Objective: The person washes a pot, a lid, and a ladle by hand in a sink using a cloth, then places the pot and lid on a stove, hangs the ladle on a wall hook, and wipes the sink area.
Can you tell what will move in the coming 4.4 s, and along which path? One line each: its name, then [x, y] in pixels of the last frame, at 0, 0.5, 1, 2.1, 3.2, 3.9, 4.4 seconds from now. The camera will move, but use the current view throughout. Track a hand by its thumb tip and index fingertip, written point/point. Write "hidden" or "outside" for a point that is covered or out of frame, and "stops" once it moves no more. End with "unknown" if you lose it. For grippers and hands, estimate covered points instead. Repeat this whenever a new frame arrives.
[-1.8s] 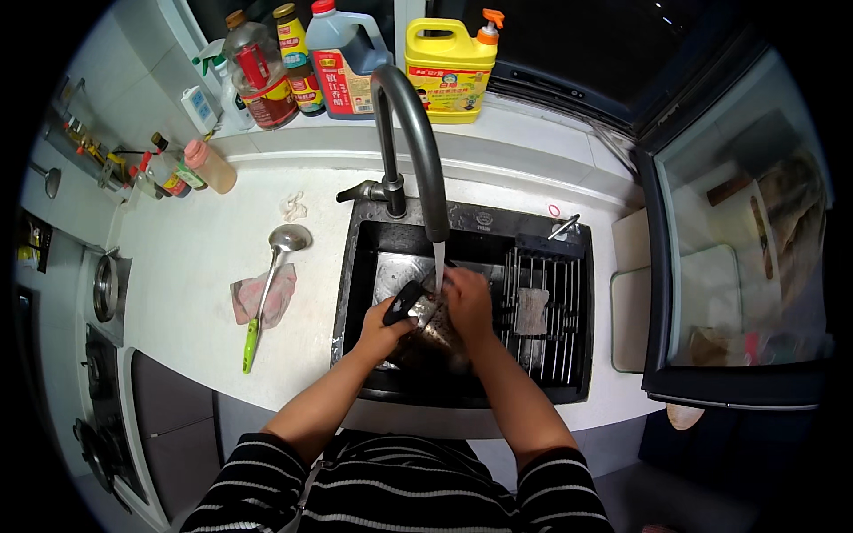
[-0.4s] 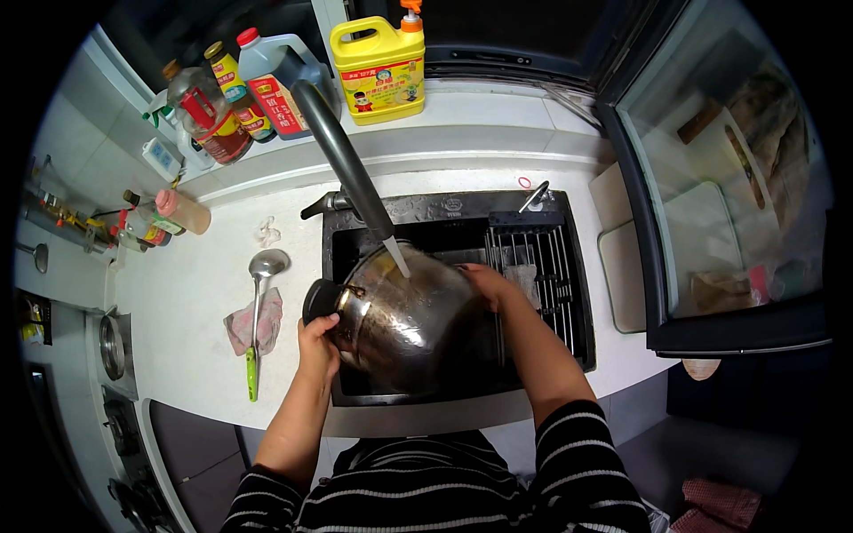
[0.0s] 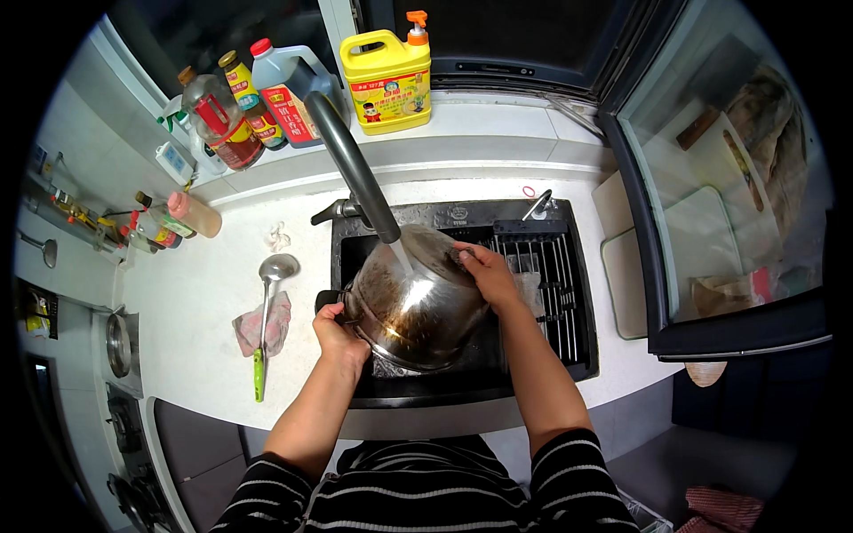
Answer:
steel pot with black handles: [416, 298] [430, 297] [409, 317] [430, 281] [393, 298] [392, 320] [399, 334]
left hand: [340, 302]/[357, 290] [373, 287]/[390, 277] [390, 310]/[402, 298] [378, 270]/[397, 265] [310, 329]/[336, 312] [281, 333]/[311, 316] [319, 373]/[329, 351]
right hand: [466, 255]/[458, 245] [411, 319]/[399, 301] [417, 293]/[407, 279] [441, 334]/[431, 317] [456, 277]/[453, 270] [481, 274]/[470, 269] [483, 234]/[470, 237]

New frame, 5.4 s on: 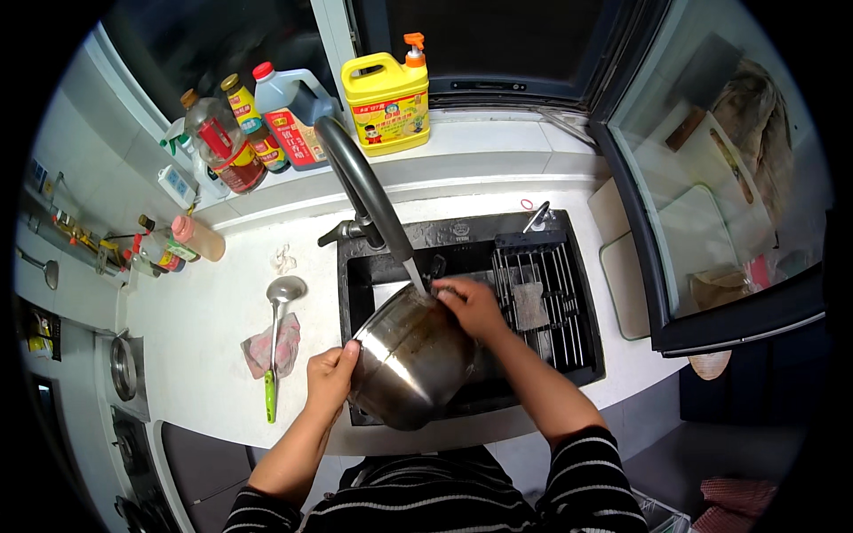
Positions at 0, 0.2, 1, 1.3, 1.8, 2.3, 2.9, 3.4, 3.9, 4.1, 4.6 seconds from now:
steel pot with black handles: [411, 357] [404, 359] [404, 364] [420, 349] [427, 341] [420, 337] [434, 326] [438, 324] [435, 345] [423, 346] [430, 319]
left hand: [352, 343]/[353, 373] [344, 350]/[346, 380] [347, 353]/[345, 381] [370, 324]/[369, 353] [383, 313]/[394, 337] [360, 314]/[377, 335] [377, 299]/[394, 311] [416, 294]/[420, 297] [442, 392]/[437, 383] [413, 408]/[417, 401] [401, 387]/[408, 373]
right hand: [439, 294]/[434, 281] [437, 298]/[433, 286] [471, 302]/[473, 299] [490, 286]/[499, 269] [415, 288]/[430, 267] [468, 285]/[445, 299] [480, 271]/[466, 274] [424, 328]/[423, 303] [503, 271]/[488, 289] [500, 279]/[492, 294] [503, 291]/[499, 281]

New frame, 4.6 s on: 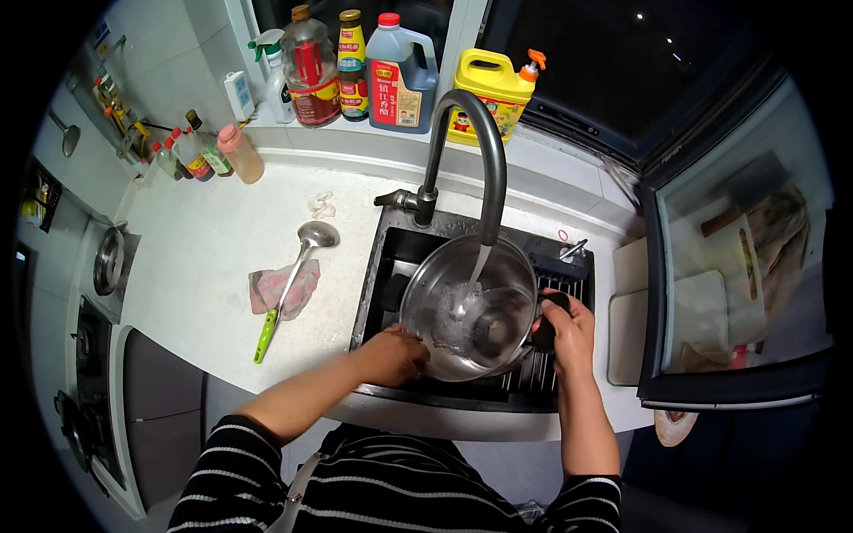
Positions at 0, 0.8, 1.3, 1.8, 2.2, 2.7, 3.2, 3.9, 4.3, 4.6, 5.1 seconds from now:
steel pot with black handles: [469, 308] [481, 327] [507, 342] [517, 367] [501, 346] [491, 360] [465, 393] [219, 299] [157, 285] [132, 287] [175, 277]
left hand: [409, 365]/[420, 354] [412, 290]/[421, 302] [440, 340]/[445, 342] [448, 373]/[448, 381] [433, 342]/[435, 353] [422, 346]/[422, 359] [387, 361]/[386, 373] [158, 287]/[160, 284] [121, 290]/[123, 286] [105, 302]/[106, 302] [134, 290]/[142, 296]
right hand: [544, 303]/[541, 294] [553, 328]/[553, 307] [580, 226]/[563, 253] [576, 231]/[570, 261] [589, 225]/[572, 250] [587, 241]/[566, 259] [574, 273]/[547, 293] [317, 264]/[320, 270] [214, 253]/[221, 253] [176, 253]/[184, 254] [223, 229]/[234, 238]

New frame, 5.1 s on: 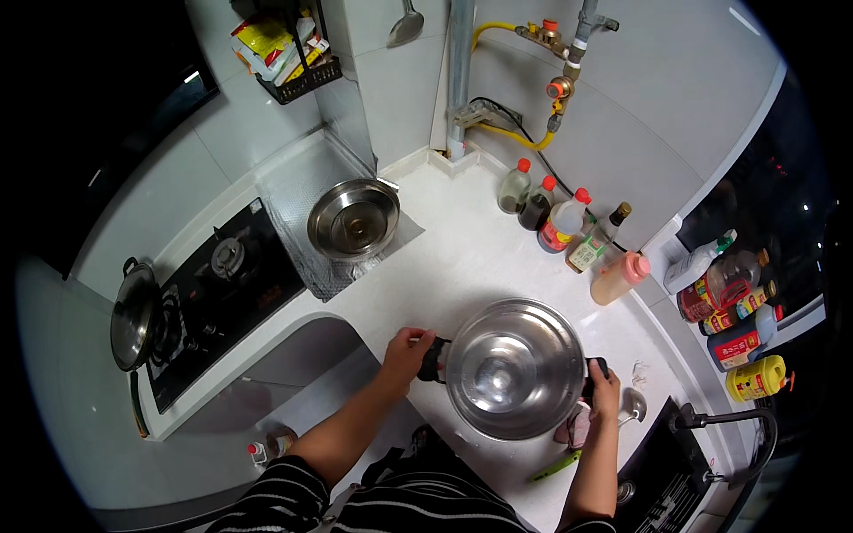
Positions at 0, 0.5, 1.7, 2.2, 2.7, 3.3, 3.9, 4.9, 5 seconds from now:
steel and glass pot lid: [353, 221] [352, 222] [658, 476] [665, 492] [645, 496] [652, 500] [652, 507] [660, 506] [660, 506]
small grey dishcloth: [661, 509] [661, 509] [661, 509] [661, 509] [664, 502] [680, 499] [632, 481] [658, 470] [667, 471]
left hand: [429, 329]/[425, 331] [365, 248]/[371, 251] [606, 488]/[607, 470] [663, 424]/[675, 406] [614, 493]/[621, 480] [621, 499]/[626, 487] [629, 491]/[625, 492] [636, 491]/[632, 493] [636, 490]/[633, 493]
right hand: [592, 361]/[588, 370] [533, 378]/[543, 365] [615, 509]/[622, 501] [640, 517]/[639, 511] [661, 504]/[655, 505] [672, 504]/[676, 507] [619, 495]/[628, 480] [658, 472]/[661, 468] [659, 472]/[661, 469]

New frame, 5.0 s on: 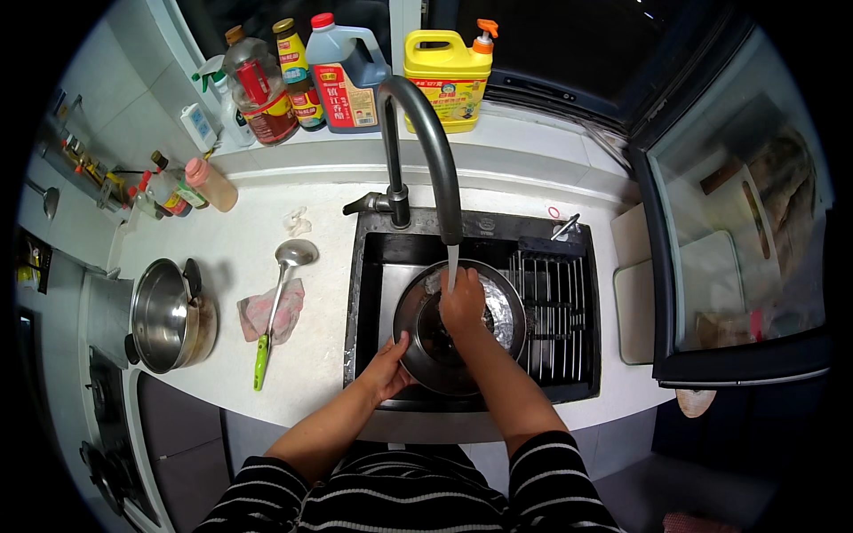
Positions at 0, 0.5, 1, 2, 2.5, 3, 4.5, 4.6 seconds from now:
steel and glass pot lid: [460, 326] [441, 309] [452, 337] [431, 327] [436, 321] [437, 307] [417, 305] [418, 310]
small grey dishcloth: [453, 276] [414, 366] hidden hidden [455, 281] hidden [461, 316] [464, 314]
left hand: [403, 330]/[422, 334] [388, 319]/[410, 324] [406, 317]/[418, 325] [403, 312]/[410, 340] [409, 322]/[405, 351] [395, 285]/[418, 296] [368, 302]/[385, 299] [366, 305]/[384, 303]
right hand: [445, 285]/[445, 279] [430, 372]/[416, 362] [483, 362]/[488, 342] [451, 287]/[449, 275] [463, 285]/[458, 278] [478, 310]/[472, 304] [463, 333]/[463, 320] [465, 329]/[465, 316]

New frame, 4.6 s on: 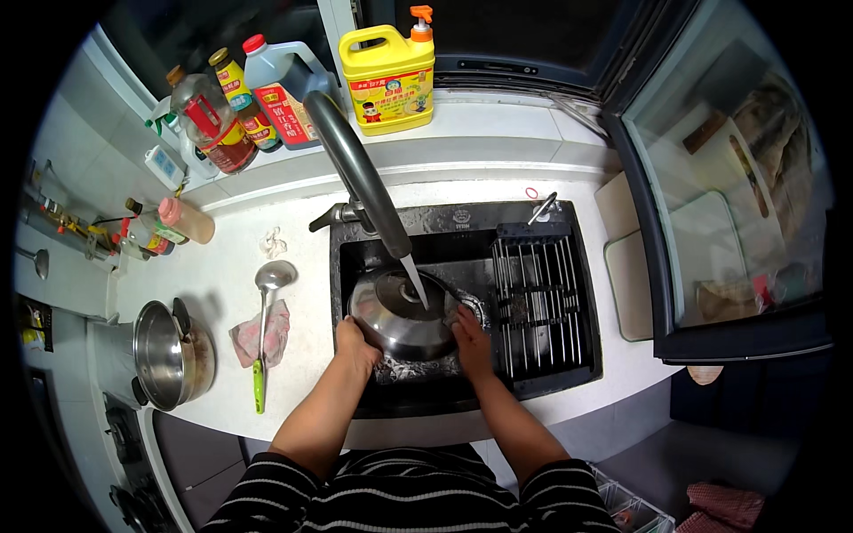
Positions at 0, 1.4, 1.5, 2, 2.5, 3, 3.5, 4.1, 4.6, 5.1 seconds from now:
steel and glass pot lid: [405, 313] [404, 319] [409, 320] [405, 324] [408, 304] [442, 302] [442, 319] [436, 337] [414, 323] [403, 339]
small grey dishcloth: [452, 312] [430, 327] [415, 319] [433, 288] [495, 328] [535, 324] stops
left hand: [352, 317]/[370, 311] [345, 324]/[370, 314] [348, 325]/[374, 315] [347, 317]/[373, 314] [343, 309]/[365, 302] [442, 327]/[425, 330] [359, 256]/[315, 232] [421, 397]/[410, 368] [369, 319]/[394, 323] [351, 337]/[379, 333]
right hand: [455, 327]/[453, 314] [418, 349]/[425, 335] [399, 348]/[400, 335] [439, 278]/[438, 270] [505, 322]/[507, 315] [468, 300]/[457, 306] [477, 359]/[480, 334] [483, 350]/[466, 352] [437, 341]/[452, 318] [434, 333]/[441, 310]

